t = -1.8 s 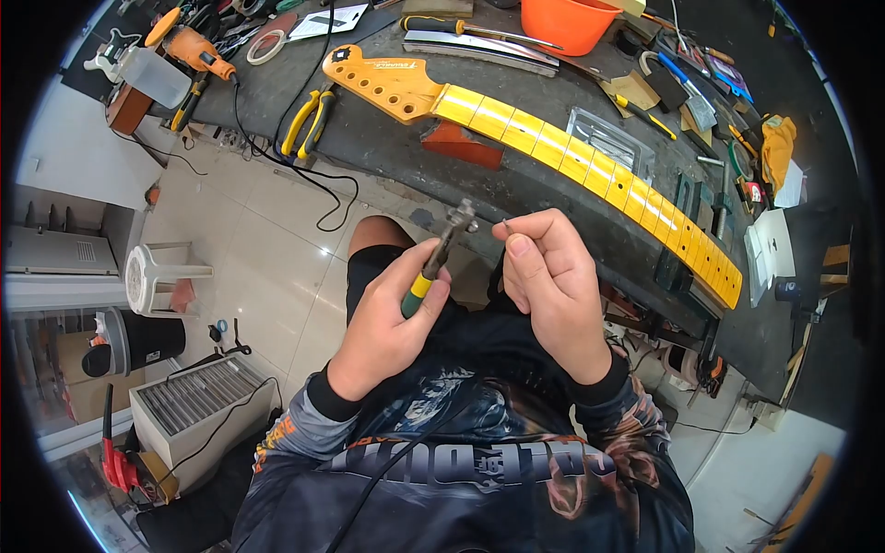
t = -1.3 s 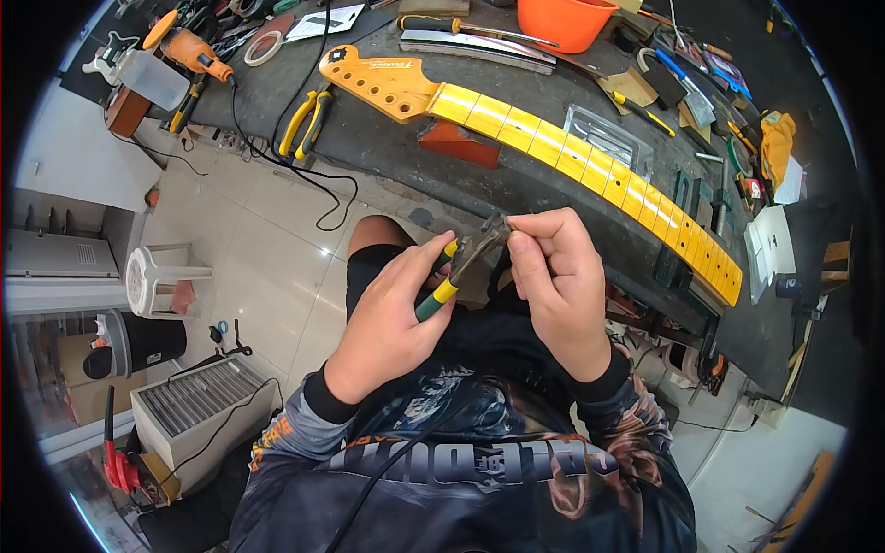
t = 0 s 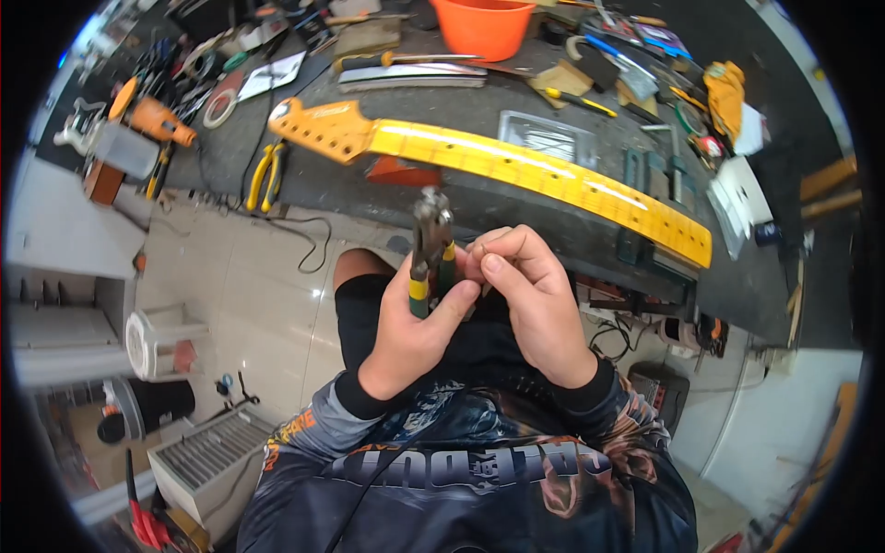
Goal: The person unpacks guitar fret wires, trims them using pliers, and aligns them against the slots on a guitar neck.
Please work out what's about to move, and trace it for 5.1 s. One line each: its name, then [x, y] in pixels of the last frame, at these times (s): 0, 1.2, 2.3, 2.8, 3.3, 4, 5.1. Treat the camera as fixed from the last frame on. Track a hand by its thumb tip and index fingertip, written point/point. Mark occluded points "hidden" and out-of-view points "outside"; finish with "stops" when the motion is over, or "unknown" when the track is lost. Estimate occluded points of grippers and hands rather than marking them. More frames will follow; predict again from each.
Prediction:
green and yellow handled fret nippers: [431, 265] [636, 255] [602, 314] [602, 312] [601, 313] [602, 312] [565, 249]
short silver fret wire: [480, 254] [703, 288] [710, 252] [709, 252] [710, 252] [709, 252] [670, 264]
left hand: [473, 285]/[463, 261] [652, 316]/[653, 272] [607, 343]/[617, 315] [607, 342]/[615, 315] [605, 344]/[613, 316] [604, 344]/[613, 316] [559, 273]/[561, 223]
right hand: [491, 256]/[486, 255] [685, 321]/[718, 259] [704, 279]/[713, 228] [703, 277]/[711, 228] [703, 277]/[711, 227] [701, 279]/[710, 227] [644, 285]/[690, 231]

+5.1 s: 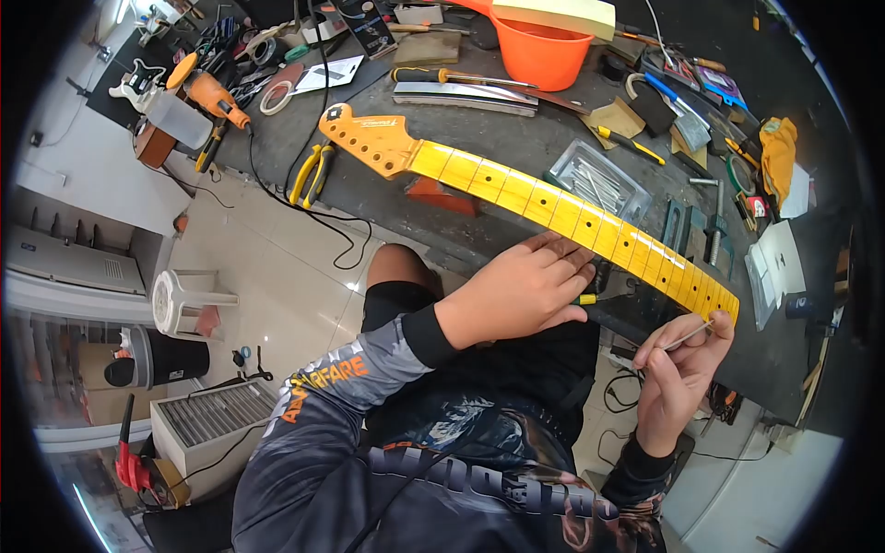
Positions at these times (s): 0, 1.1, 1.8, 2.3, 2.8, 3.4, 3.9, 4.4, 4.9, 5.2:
yellow handled pliers: [311, 171] [315, 239] [451, 321] [449, 320] [446, 324] [443, 323] [441, 322] [396, 331] [388, 316] [329, 248]
short silver fret wire: [687, 335] [550, 367] [478, 315] [463, 328] [459, 334] [454, 331] [451, 327] [407, 322] [398, 302] hidden
left hand: [577, 321]/[589, 271] [308, 230]/[331, 231] [452, 327]/[469, 294] [445, 323]/[464, 282] [444, 316]/[459, 283] [437, 321]/[457, 281] [436, 323]/[453, 283] [409, 338]/[401, 324] [401, 314]/[390, 318] [339, 258]/[326, 246]
right hand: [656, 351]/[715, 302] [561, 369]/[563, 368] [485, 328]/[483, 320] [469, 342]/[473, 329] [463, 348]/[471, 334] [459, 345]/[464, 330] [457, 340]/[461, 327] [410, 324]/[412, 326] [401, 306]/[406, 306] [441, 345]/[443, 343]

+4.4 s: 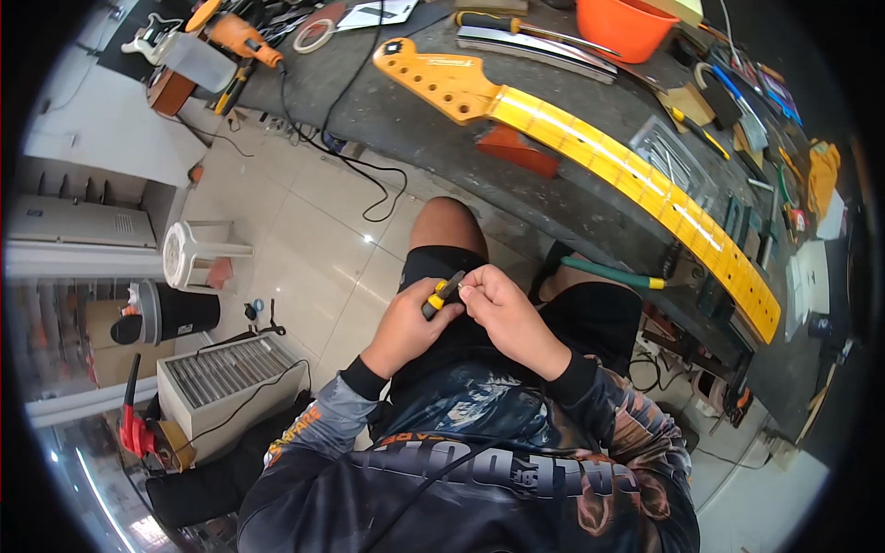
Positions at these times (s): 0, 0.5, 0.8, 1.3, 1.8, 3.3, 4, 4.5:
green and yellow handled fret nippers: [642, 281] [642, 281] [642, 281] [642, 281] [654, 283] [538, 322] [531, 293] [536, 311]
yellow handled pliers: [440, 294] [430, 276] [373, 198] [393, 117] [378, 123] stops
short silver fret wire: [459, 288] [449, 264] hidden hidden hidden hidden hidden [618, 288]
left hand: [457, 304]/[448, 288] [447, 276]/[433, 280] [387, 209]/[372, 195] [415, 141]/[410, 116] [647, 304]/[657, 273] [514, 405]/[566, 312] [544, 357]/[581, 306] [526, 341]/[560, 272]
right hand: [463, 289]/[463, 291] [454, 269]/[458, 269] [500, 316]/[500, 314] [599, 272]/[569, 276] [615, 324]/[602, 325] [589, 365]/[605, 340] [606, 329]/[601, 303] [626, 301]/[619, 291]

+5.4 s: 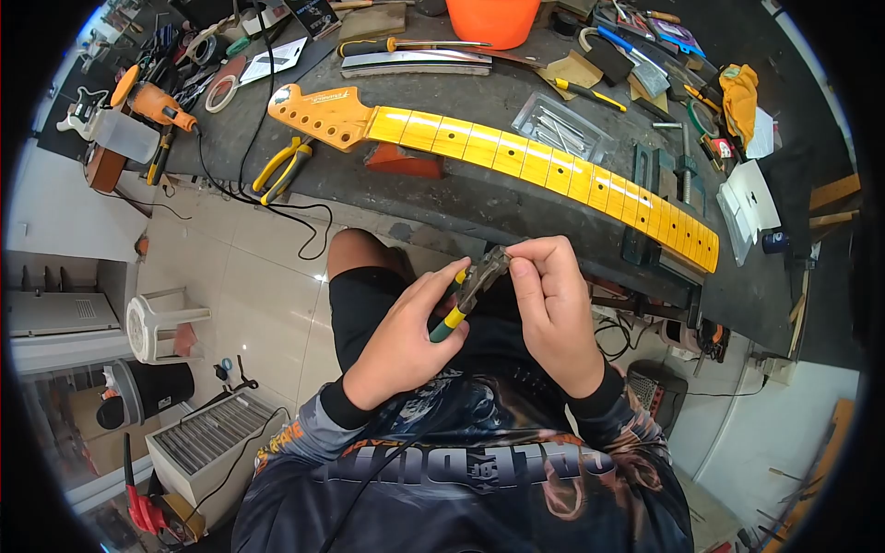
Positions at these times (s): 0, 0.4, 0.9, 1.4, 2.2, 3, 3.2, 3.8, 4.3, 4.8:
green and yellow handled fret nippers: [460, 303] [462, 305] [456, 312] [457, 307] [457, 313] [457, 300] [456, 301] [443, 294] [459, 299] [458, 302]
left hand: [461, 329]/[466, 263] [467, 329]/[467, 270] [471, 326]/[470, 301] [461, 327]/[462, 278] [465, 320]/[462, 309] [452, 323]/[458, 266] [450, 324]/[459, 268] [453, 308]/[449, 290] [454, 320]/[459, 268] [459, 316]/[460, 277]

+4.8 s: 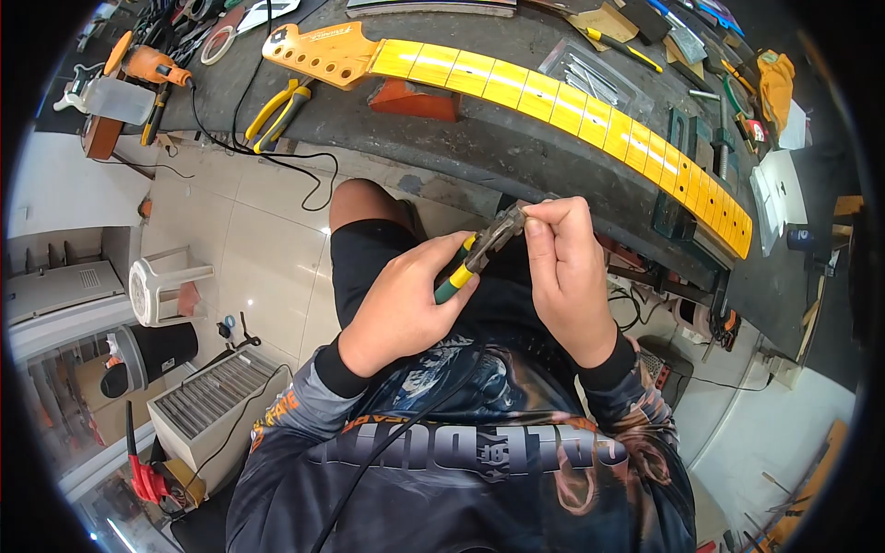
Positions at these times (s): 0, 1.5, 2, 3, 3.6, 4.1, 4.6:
green and yellow handled fret nippers: [470, 261] [472, 260] [408, 216] [471, 201] [599, 229] [588, 239] [589, 213]
short silver fret wire: [524, 213] [528, 214] [524, 208] [540, 253] [717, 269] [749, 241] [747, 240]
left hand: [470, 278]/[473, 233] [472, 280]/[474, 231] [435, 226]/[434, 232] [543, 263]/[529, 212] [635, 290]/[640, 245] [608, 266]/[626, 238] [612, 253]/[627, 228]
right hand: [529, 223]/[532, 215] [532, 225]/[536, 216] [530, 220]/[531, 216] [547, 277]/[564, 210] [699, 301]/[731, 239] [744, 269]/[757, 221] [741, 270]/[753, 220]

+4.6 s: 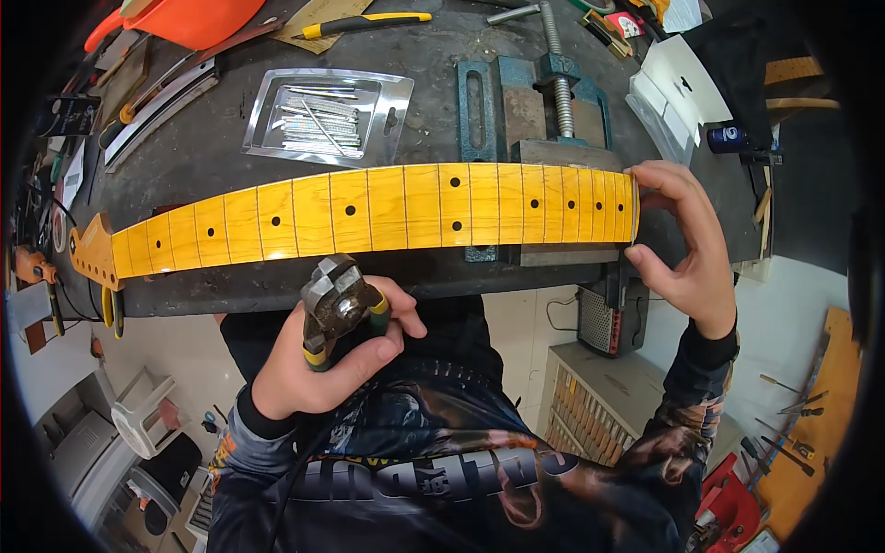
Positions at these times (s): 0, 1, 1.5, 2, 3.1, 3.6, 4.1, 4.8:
right hand: [635, 251]/[638, 176] [640, 250]/[641, 177] [639, 249]/[637, 172] [633, 249]/[631, 172] [634, 249]/[631, 174] [636, 250]/[631, 174] [631, 246]/[624, 170] [628, 247]/[620, 170]

